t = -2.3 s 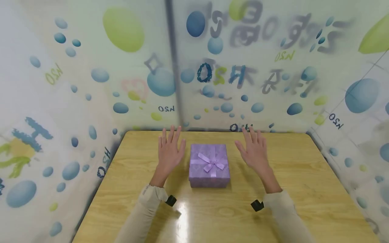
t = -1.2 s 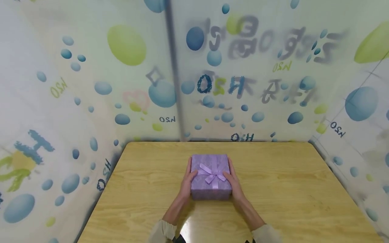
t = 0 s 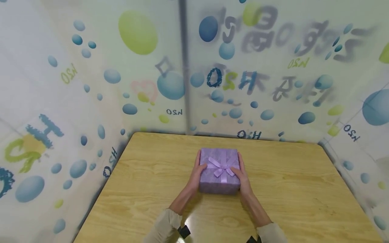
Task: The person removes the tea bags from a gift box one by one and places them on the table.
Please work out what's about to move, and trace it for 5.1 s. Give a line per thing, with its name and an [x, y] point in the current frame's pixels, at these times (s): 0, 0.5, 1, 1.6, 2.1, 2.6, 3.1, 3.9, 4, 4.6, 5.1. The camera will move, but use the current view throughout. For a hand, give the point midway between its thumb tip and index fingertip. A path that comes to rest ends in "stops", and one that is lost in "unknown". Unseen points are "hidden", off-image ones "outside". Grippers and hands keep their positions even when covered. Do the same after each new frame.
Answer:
purple gift box lid with bow: [219, 168] [220, 166] [220, 164] [216, 161] [200, 159] [182, 160] [167, 160] [165, 168] [164, 168] [160, 169] [160, 169]
right hand: [232, 159] [234, 158] [236, 154] [231, 152] [214, 152] [194, 154] [175, 164] [173, 173] [172, 173] [166, 175] [169, 176]

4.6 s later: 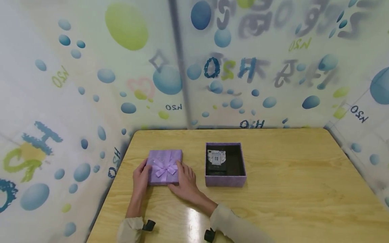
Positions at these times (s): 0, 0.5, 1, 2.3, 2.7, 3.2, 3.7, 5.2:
white and black tea bag: [216, 160] [216, 160] [216, 160] [216, 160] [215, 158] [208, 154] [210, 153] [220, 141]
left hand: [145, 162] [142, 162] [145, 152] [202, 151] [203, 154] [197, 151] [199, 153] [199, 153]
right hand: [170, 172] [173, 172] [173, 172] [219, 157] [217, 160] [211, 156] [210, 152] [222, 138]

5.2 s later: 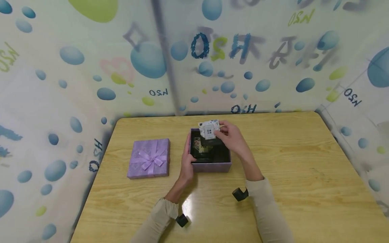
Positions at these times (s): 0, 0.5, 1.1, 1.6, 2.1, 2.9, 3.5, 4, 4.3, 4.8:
white and black tea bag: [210, 132] [230, 126] [239, 128] [241, 133] [241, 135] [242, 137] [242, 137] [242, 137] stops
right hand: [213, 128] [232, 123] [242, 123] [243, 130] [242, 133] [246, 134] [247, 134] [249, 133] [248, 132] [243, 128]

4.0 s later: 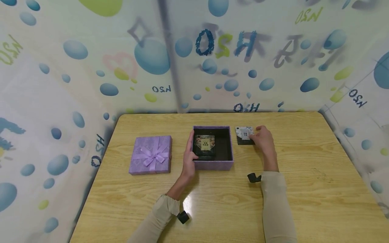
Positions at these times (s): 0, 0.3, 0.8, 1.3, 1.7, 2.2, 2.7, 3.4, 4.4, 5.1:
right hand: [251, 132] [250, 131] [245, 127] [237, 127] [223, 127] [204, 136] [202, 140] [204, 141] [206, 139] [199, 141]

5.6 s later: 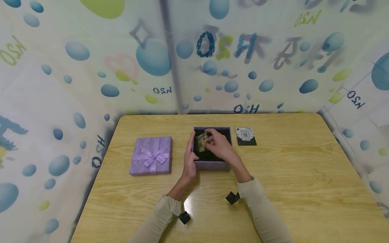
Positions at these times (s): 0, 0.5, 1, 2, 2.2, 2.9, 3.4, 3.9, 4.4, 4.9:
yellow and black floral tea bag: [202, 143] [203, 141] [207, 137] [228, 133] [236, 130] [252, 128] [261, 129] [265, 132] [266, 134] [266, 135]
right hand: [201, 138] [202, 133] [209, 129] [232, 126] [240, 123] [257, 121] [265, 123] [269, 127] [270, 129] [271, 131]

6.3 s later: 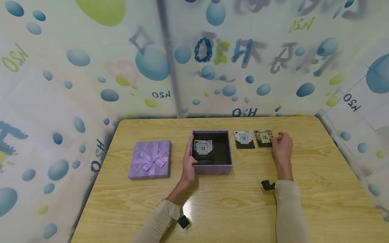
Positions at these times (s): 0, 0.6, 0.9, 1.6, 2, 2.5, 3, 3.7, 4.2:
right hand: [273, 135] [266, 130] [249, 129] [229, 134] [216, 139] [204, 147] [205, 149] [205, 151] [201, 143]

